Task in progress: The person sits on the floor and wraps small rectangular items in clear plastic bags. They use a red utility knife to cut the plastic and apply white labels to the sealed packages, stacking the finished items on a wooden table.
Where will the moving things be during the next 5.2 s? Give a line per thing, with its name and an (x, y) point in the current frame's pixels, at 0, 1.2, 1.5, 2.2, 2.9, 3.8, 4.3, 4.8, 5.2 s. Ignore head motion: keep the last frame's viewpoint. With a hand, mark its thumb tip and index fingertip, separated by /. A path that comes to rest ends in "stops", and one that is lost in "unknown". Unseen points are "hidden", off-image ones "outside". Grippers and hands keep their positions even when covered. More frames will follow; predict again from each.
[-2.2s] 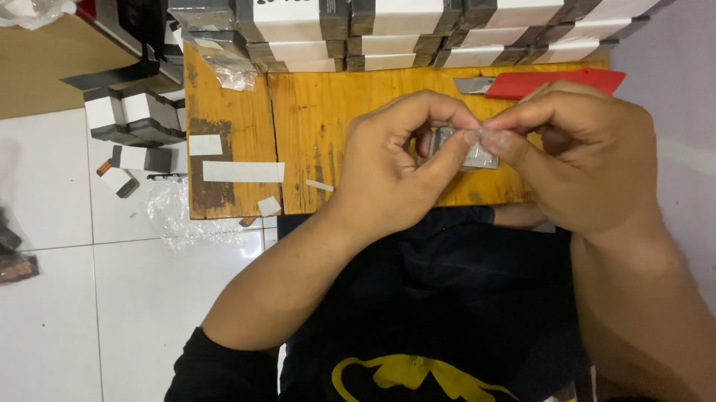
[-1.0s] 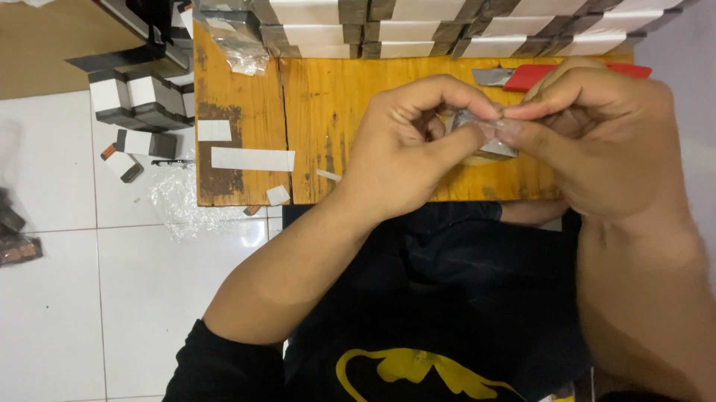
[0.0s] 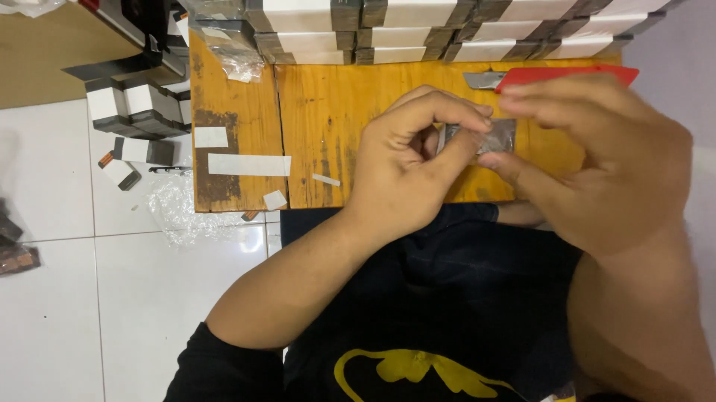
small plastic-wrapped stack of cards: (479, 137) (471, 138) (485, 125) (460, 131) (443, 158) (447, 162) (445, 162) (446, 154) hidden
left hand: (480, 129)/(487, 130) (483, 158)/(484, 144) (484, 154)/(480, 143) (489, 156)/(460, 138) (446, 150)/(424, 135) (441, 158)/(415, 158) (444, 159)/(437, 145) (435, 157)/(442, 121) (406, 178)/(422, 188)
right hand: (475, 154)/(507, 102) (476, 155)/(488, 141) (531, 140)/(575, 83) (466, 124)/(474, 143) (445, 144)/(440, 153) (454, 184)/(447, 154) (452, 189)/(451, 145) (364, 88)/(345, 57) (203, 125)/(193, 120)

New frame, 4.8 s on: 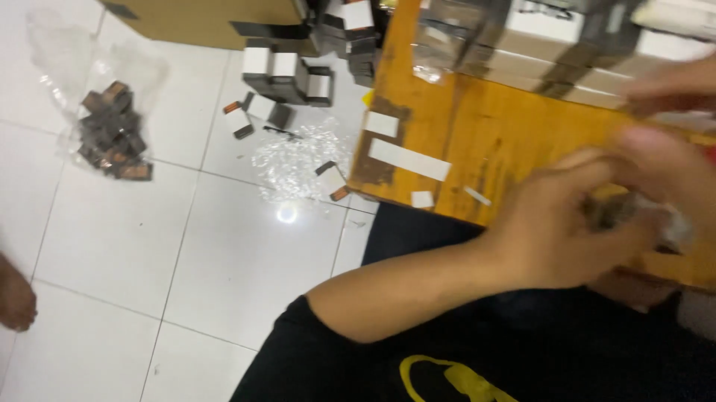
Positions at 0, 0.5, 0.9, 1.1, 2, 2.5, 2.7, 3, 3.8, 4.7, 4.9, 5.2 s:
small plastic-wrapped stack of cards: (654, 223) hidden hidden hidden hidden hidden hidden hidden hidden (572, 222) (625, 249) (659, 258)
small white adhesive label: (375, 122) (375, 122) (375, 122) (375, 122) (375, 122) (375, 122) (375, 122) (375, 122) (369, 129) (325, 117) (547, 170) (679, 254)
left hand: (651, 225)/(651, 187) (614, 238)/(594, 243) (611, 252)/(581, 244) (613, 255)/(592, 242) (600, 228)/(574, 216) (433, 167)/(431, 163) (427, 180)/(426, 176) (423, 188)/(422, 183) (418, 198)/(418, 190) (611, 243)/(611, 208) (630, 242)/(643, 213) (666, 249)/(679, 241)
right hand: (576, 132)/(560, 96) (376, 119)/(363, 111) (368, 128)/(355, 122) (370, 130)/(366, 129) (372, 125)/(371, 125) (371, 125)/(367, 127) (376, 124)/(374, 132) (380, 122)/(378, 121) (384, 120)/(384, 113) (346, 98)/(356, 107) (713, 176)/outside (684, 263)/(695, 267)

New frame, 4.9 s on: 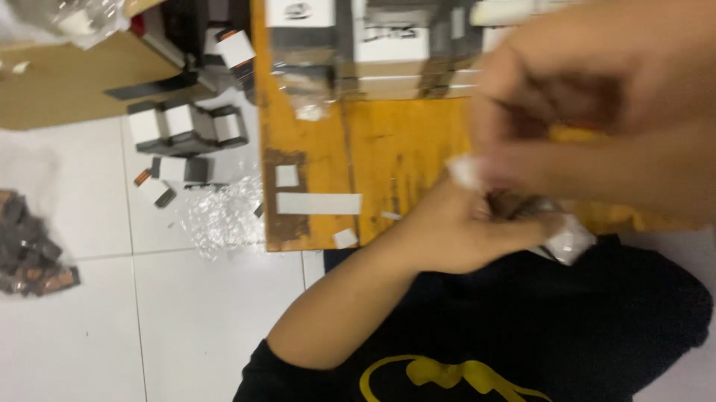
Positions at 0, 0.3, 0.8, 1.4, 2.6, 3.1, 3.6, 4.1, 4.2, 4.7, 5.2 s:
small plastic-wrapped stack of cards: (556, 232) (588, 236) (602, 233) (614, 232) (624, 225) (622, 228) (601, 235) (594, 231) (592, 230) (609, 230) (612, 232)
small white adhesive label: (464, 172) (599, 222) (590, 218) (594, 192) (601, 232) (686, 186) (613, 151) (617, 157) (609, 155) (638, 161) (628, 175)
left hand: (558, 225)/(566, 192) (592, 226)/(601, 216) (607, 217)/(615, 212) (618, 223)/(611, 215) (630, 255)/(632, 245) (622, 262)/(619, 239) (603, 265)/(590, 236) (595, 257)/(600, 246) (593, 256)/(604, 244) (614, 256)/(611, 226) (624, 260)/(626, 226)
right hand: (613, 153)/(621, 160) (615, 231)/(625, 232) (617, 211)/(597, 163) (614, 217)/(610, 143) (632, 241)/(650, 195) (682, 233)/(695, 224) (602, 246)/(642, 226) (606, 231)/(630, 207) (604, 226)/(622, 200) (596, 258)/(641, 237) (603, 252)/(629, 237)

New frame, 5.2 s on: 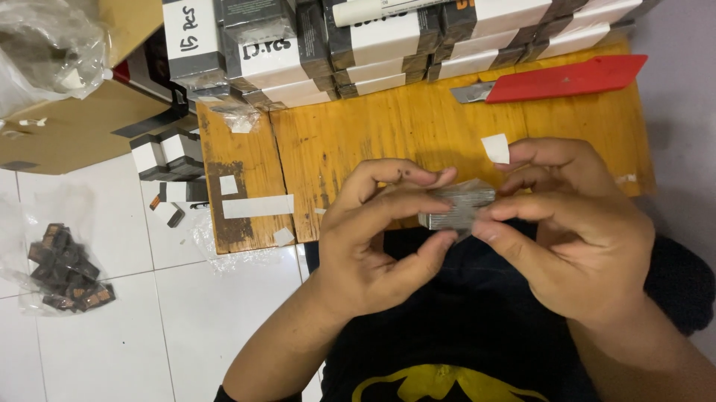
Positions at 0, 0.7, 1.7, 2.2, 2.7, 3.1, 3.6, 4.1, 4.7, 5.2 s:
small white adhesive label: (496, 148) (484, 147) (510, 128) (489, 126) (491, 154) (500, 148) (486, 142) (475, 141) stops
left hand: (451, 234)/(443, 201) (457, 229)/(452, 211) (451, 213)/(450, 205) (453, 234)/(458, 219) (452, 243)/(433, 214) (446, 237)/(433, 206) (449, 231)/(442, 215) (446, 231)/(439, 210) (444, 238)/(455, 226) (444, 241)/(471, 233)
right hand: (475, 228)/(491, 210) (473, 222)/(480, 208) (473, 207)/(488, 198) (461, 222)/(473, 210) (467, 239)/(489, 200) (464, 235)/(492, 198) (469, 237)/(480, 203) (467, 233)/(468, 207) (467, 234)/(466, 211) (468, 236)/(467, 218)

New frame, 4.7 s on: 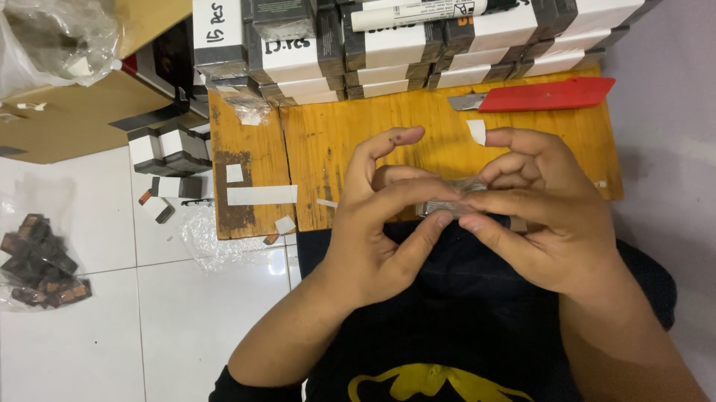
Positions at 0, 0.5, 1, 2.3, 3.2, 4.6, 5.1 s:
small white adhesive label: (477, 132) (475, 133) (473, 134) (497, 135) (467, 128) (468, 146) (468, 137)
left hand: (447, 214)/(457, 201) (446, 216)/(471, 208) (451, 213)/(454, 195) (458, 218)/(457, 205) (451, 216)/(454, 193) (455, 201)/(448, 186) (456, 200)/(454, 196)
right hand: (464, 220)/(464, 198) (463, 222)/(465, 204) (465, 214)/(462, 195) (463, 215)/(470, 203) (471, 209)/(469, 206) (463, 196)/(466, 187) (465, 213)/(468, 169)

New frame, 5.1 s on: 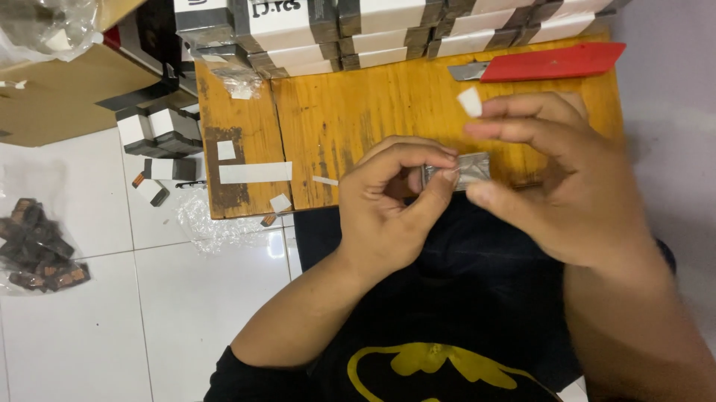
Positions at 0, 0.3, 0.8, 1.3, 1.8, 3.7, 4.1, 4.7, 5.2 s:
small plastic-wrapped stack of cards: (456, 171) (457, 172) (447, 174) (426, 115) (425, 117) (436, 104) stops
small white adhesive label: (470, 103) (460, 134) (472, 83) (444, 17) (455, 42) (499, 88) (611, 81) (453, 117) (451, 112)
left hand: (456, 170)/(455, 165) (458, 172)/(456, 165) (453, 166)/(455, 162) (434, 112)/(431, 98) (432, 111)/(423, 101) (434, 125)/(435, 110) (441, 126)/(438, 119) (444, 136)/(439, 122) (443, 128)/(438, 111)
right hand: (466, 185)/(469, 138) (466, 182)/(469, 152) (460, 165)/(466, 148) (438, 93)/(435, 88) (438, 92)/(439, 83) (453, 120)/(447, 112) (625, 144)/(612, 130) (463, 107)/(499, 89) (455, 109)/(495, 109)

